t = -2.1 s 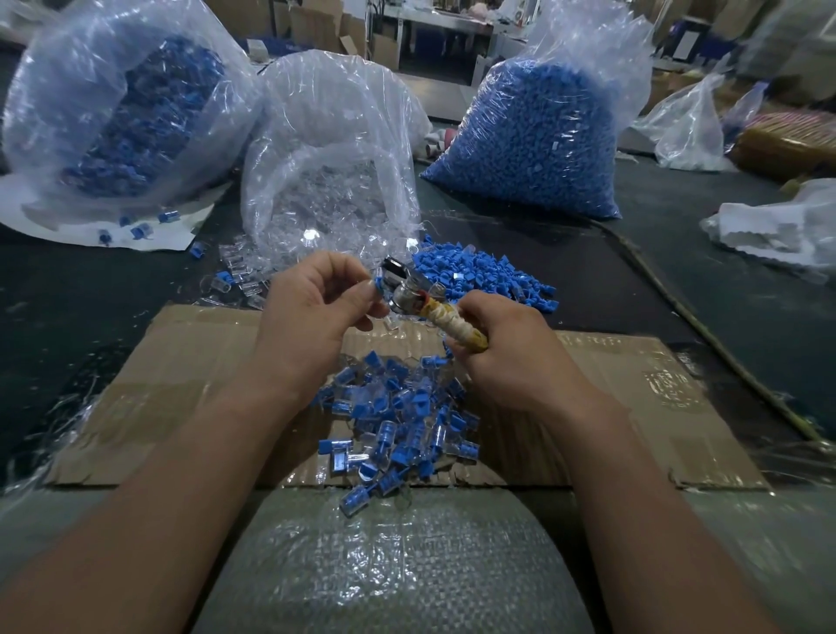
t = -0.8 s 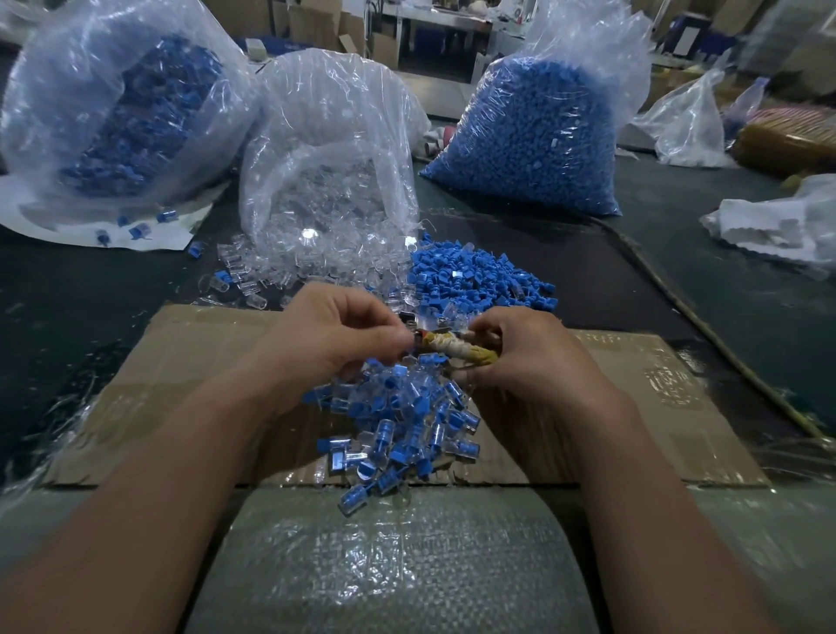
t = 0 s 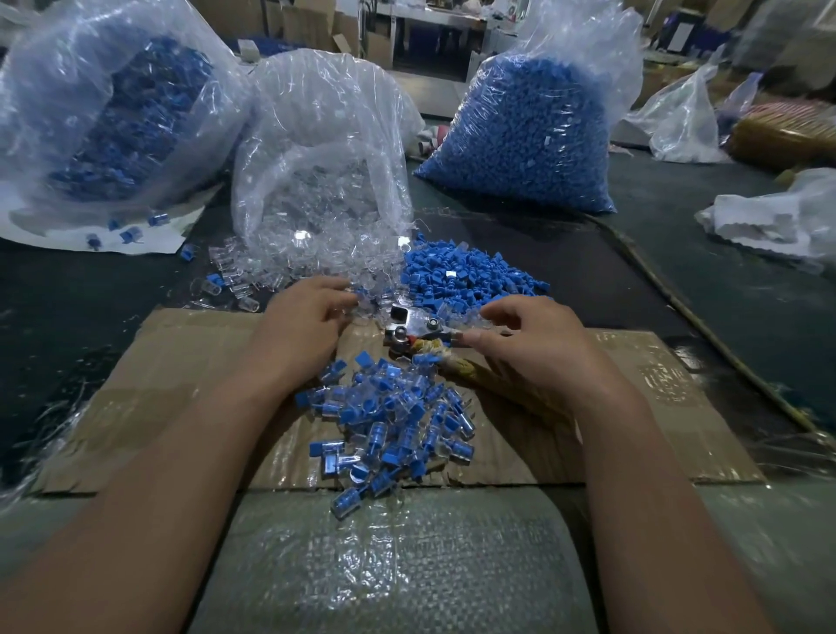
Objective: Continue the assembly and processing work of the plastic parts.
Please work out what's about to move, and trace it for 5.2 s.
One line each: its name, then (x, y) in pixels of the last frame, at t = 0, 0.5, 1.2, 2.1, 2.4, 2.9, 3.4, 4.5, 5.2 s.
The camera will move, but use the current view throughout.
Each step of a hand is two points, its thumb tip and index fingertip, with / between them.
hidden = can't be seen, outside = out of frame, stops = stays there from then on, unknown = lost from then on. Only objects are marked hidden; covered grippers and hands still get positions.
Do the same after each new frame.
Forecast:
small clear plastic shell: hidden (335, 305) (366, 300) (365, 295) (371, 302) (374, 302) (381, 311) (389, 318) (386, 325)
small blue plastic insert: hidden hidden (513, 291) (453, 274) (481, 291) (409, 292) (389, 309) (393, 320) (391, 328)
left hand: (345, 305)/(356, 281) (330, 292)/(338, 268) (355, 303)/(362, 284) (362, 310)/(368, 266) (361, 310)/(367, 288) (379, 322)/(371, 300) (387, 324)/(384, 300) (389, 314)/(396, 301) (381, 327)/(387, 325)
right hand: (459, 326)/(472, 301) (467, 320)/(480, 303) (513, 287)/(505, 289) (452, 277)/(449, 263) (471, 288)/(477, 285) (405, 302)/(400, 283) (386, 312)/(388, 309) (370, 342)/(375, 318) (381, 342)/(377, 306)

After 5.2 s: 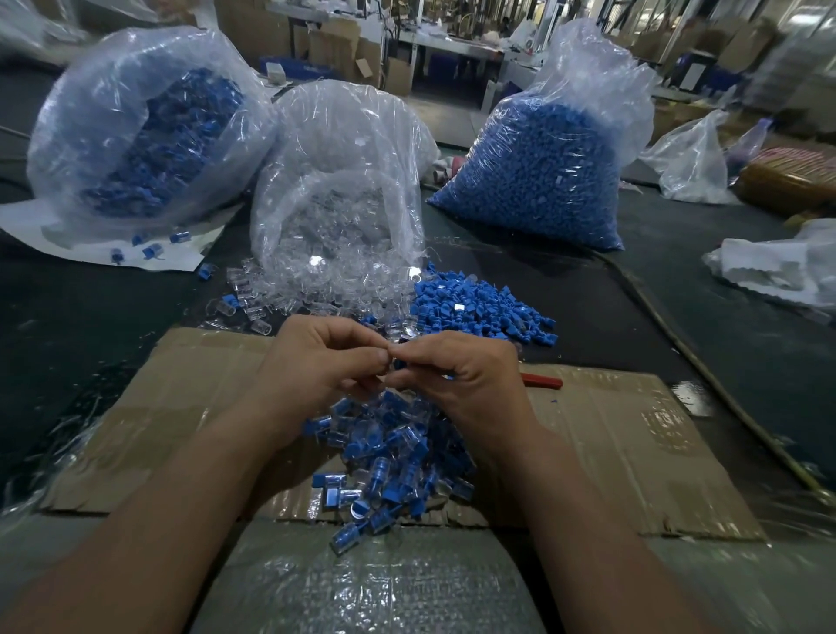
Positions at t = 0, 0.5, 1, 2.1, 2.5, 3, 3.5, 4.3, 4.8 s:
pliers with yellow taped and red handles: (538, 380) (538, 380) (538, 380) (465, 390) (463, 379) (476, 329) (449, 351) (448, 360) (448, 360)
small clear plastic shell: (395, 359) (400, 353) (402, 352) (385, 341) (382, 342) (379, 335) (376, 324) stops
small blue plastic insert: (398, 362) (404, 353) (405, 352) (386, 335) (383, 338) (378, 329) stops
left hand: (389, 360)/(395, 360) (388, 357)/(401, 351) (386, 356)/(401, 355) (377, 345)/(380, 336) (374, 346)/(375, 339) (368, 332)/(372, 327) (367, 323)/(372, 317) (365, 328)/(373, 327) (364, 328)/(372, 327)
right hand: (388, 376)/(387, 339) (397, 359)/(396, 330) (398, 360)/(403, 315) (470, 426)/(476, 371) (465, 399)/(471, 386) (481, 355)/(485, 337) (454, 379)/(452, 342) (453, 384)/(440, 349) (454, 380)/(440, 343)

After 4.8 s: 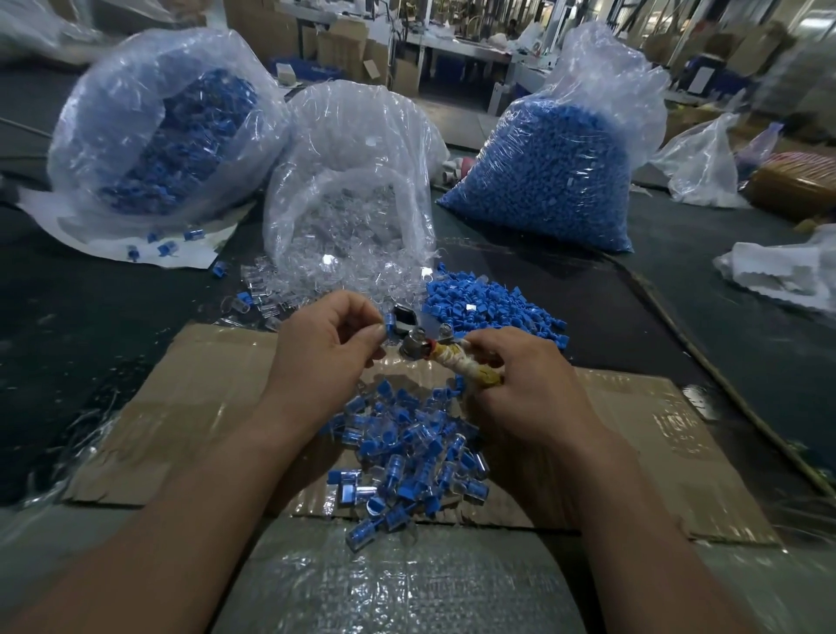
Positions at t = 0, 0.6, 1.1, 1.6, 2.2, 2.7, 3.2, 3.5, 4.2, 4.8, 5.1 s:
pliers with yellow taped and red handles: (461, 359) (480, 377) (485, 380) (489, 387) stops
small clear plastic shell: hidden hidden hidden (364, 323) (367, 324) (385, 330) (404, 336) (400, 339) (405, 341) (405, 332) (410, 338)
small blue plastic insert: hidden hidden hidden hidden hidden hidden hidden hidden (540, 347) (435, 320) (421, 338)
left hand: (378, 326)/(387, 325) (420, 390)/(421, 391) (357, 327)/(360, 286) (362, 322)/(364, 311) (364, 323)/(368, 324) (378, 335)/(387, 320) (397, 343)/(403, 328) (395, 346)/(401, 329) (401, 348)/(407, 332) (398, 337)/(398, 323) (411, 345)/(415, 330)
right hand: (465, 380)/(452, 343) (466, 409)/(476, 359) (464, 405)/(479, 347) (476, 373)/(481, 353) (489, 375)/(488, 370) (491, 365)/(486, 365) (574, 336)/(568, 325) (542, 343)/(542, 342) (539, 341)/(540, 338) (430, 331)/(436, 322) (413, 344)/(422, 353)

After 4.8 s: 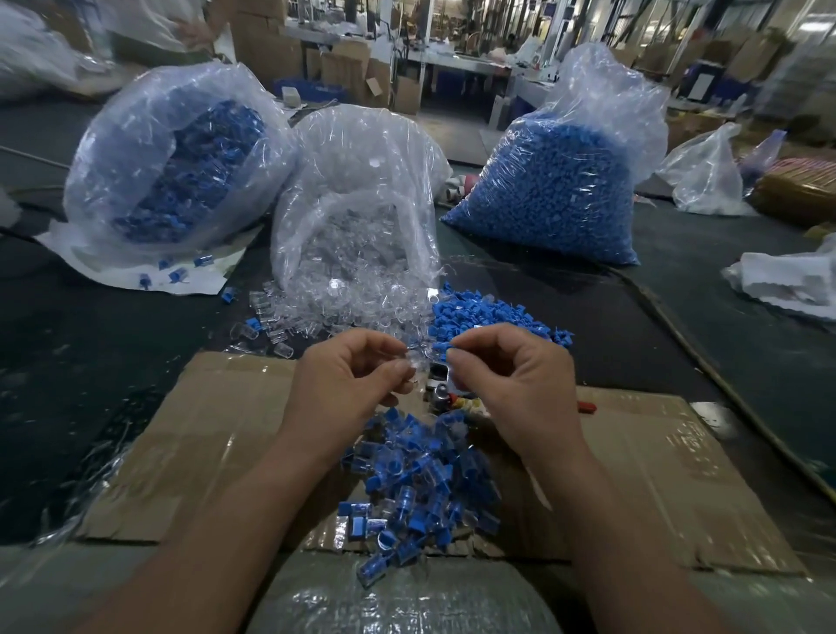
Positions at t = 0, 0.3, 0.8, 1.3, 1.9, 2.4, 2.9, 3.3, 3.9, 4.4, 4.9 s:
pliers with yellow taped and red handles: (473, 407) (473, 407) (473, 407) (473, 407) (473, 407) (497, 418) (491, 396) (492, 362) (474, 382) (474, 383) (488, 402)
small clear plastic shell: (414, 359) (420, 365) (422, 373) (429, 380) (429, 382) (416, 373) (410, 369) (404, 354) (404, 354) (399, 349) hidden
small blue plastic insert: (444, 348) (430, 365) (426, 373) (431, 380) (430, 379) (417, 369) (410, 365) (404, 351) (404, 352) (399, 347) hidden
left hand: (408, 363)/(408, 351) (421, 371)/(425, 358) (416, 376)/(419, 369) (420, 383)/(426, 376) (424, 386)/(420, 379) (410, 376)/(408, 369) (400, 370)/(404, 364) (397, 354)/(402, 351) (398, 355)/(404, 351) (389, 349)/(396, 346) (445, 421)/(441, 408)
right hand: (440, 358)/(445, 351) (422, 371)/(432, 381) (410, 391)/(405, 351) (425, 391)/(421, 347) (437, 391)/(436, 349) (498, 461)/(497, 380) (512, 411)/(505, 393) (495, 394)/(492, 356) (477, 403)/(467, 372) (476, 403)/(464, 368) (473, 436)/(482, 372)

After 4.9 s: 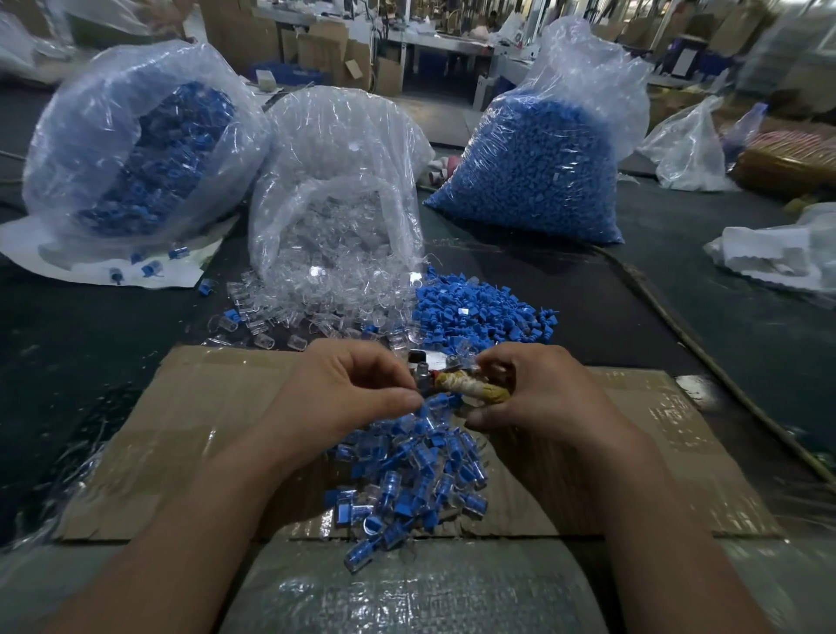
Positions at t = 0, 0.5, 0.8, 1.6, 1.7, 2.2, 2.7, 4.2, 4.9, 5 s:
pliers with yellow taped and red handles: (470, 384) (474, 385) (477, 388) (549, 382) stops
small clear plastic shell: hidden hidden hidden (341, 327) (349, 329) (352, 341) (360, 347) (398, 349) (407, 357) (410, 360)
small blue plastic insert: hidden hidden hidden hidden hidden hidden (536, 345) (407, 352) (411, 359) (413, 360)
left hand: (423, 405)/(419, 393) (335, 334)/(342, 294) (348, 342)/(351, 319) (333, 325)/(343, 308) (347, 330)/(350, 313) (349, 346)/(356, 325) (352, 349)/(365, 331) (394, 352)/(395, 341) (406, 365)/(415, 357) (404, 366)/(415, 354)
right hand: (456, 419)/(464, 355) (453, 398)/(465, 352) (459, 381)/(470, 354) (468, 365)/(474, 358) (494, 341)/(496, 345) (542, 344)/(537, 316) (544, 343)/(534, 332) (400, 366)/(408, 357) (400, 374)/(400, 346) (401, 376)/(400, 334)

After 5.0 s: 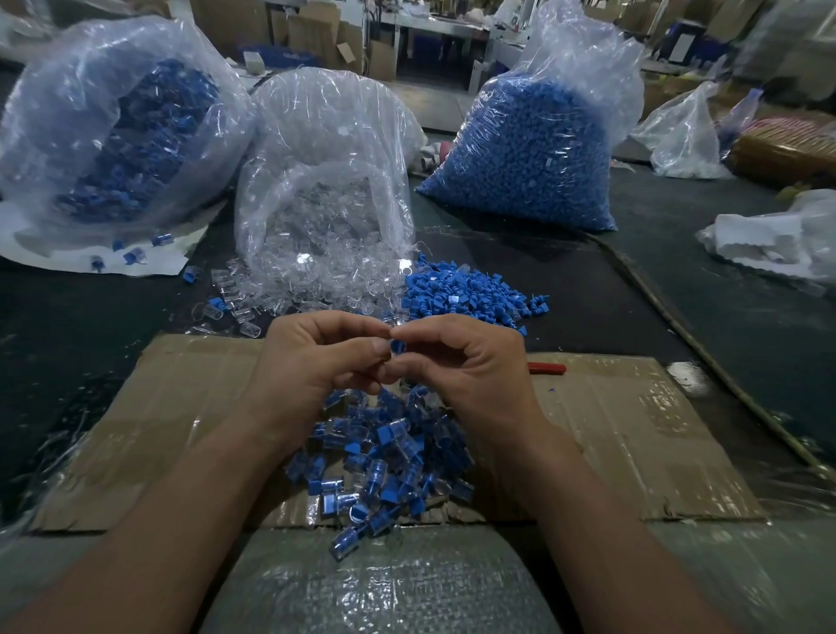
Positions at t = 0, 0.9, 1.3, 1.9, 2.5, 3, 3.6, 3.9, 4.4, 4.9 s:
pliers with yellow taped and red handles: (539, 367) (539, 367) (539, 367) (539, 367) (539, 367) (463, 383) (462, 336) (442, 355) stops
small clear plastic shell: (396, 346) (395, 343) (395, 342) (391, 352) (384, 346) (381, 340) (368, 330) stops
small blue plastic insert: (398, 346) (398, 343) (398, 342) (393, 352) (385, 342) (381, 336) (368, 326) stops
left hand: (389, 353)/(400, 341) (386, 354)/(396, 342) (384, 355)/(395, 340) (387, 359)/(386, 347) (380, 347)/(379, 338) (374, 343)/(373, 335) (360, 329)/(364, 326) (358, 325)/(365, 320) (363, 333)/(369, 327) (358, 332)/(364, 328)
right hand: (386, 363)/(386, 320) (399, 347)/(392, 315) (397, 348)/(392, 316) (391, 356)/(387, 326) (464, 341)/(466, 317) (462, 419)/(468, 352) (457, 356)/(465, 329) (435, 378)/(440, 341) (439, 381)/(430, 351) (442, 376)/(429, 335)

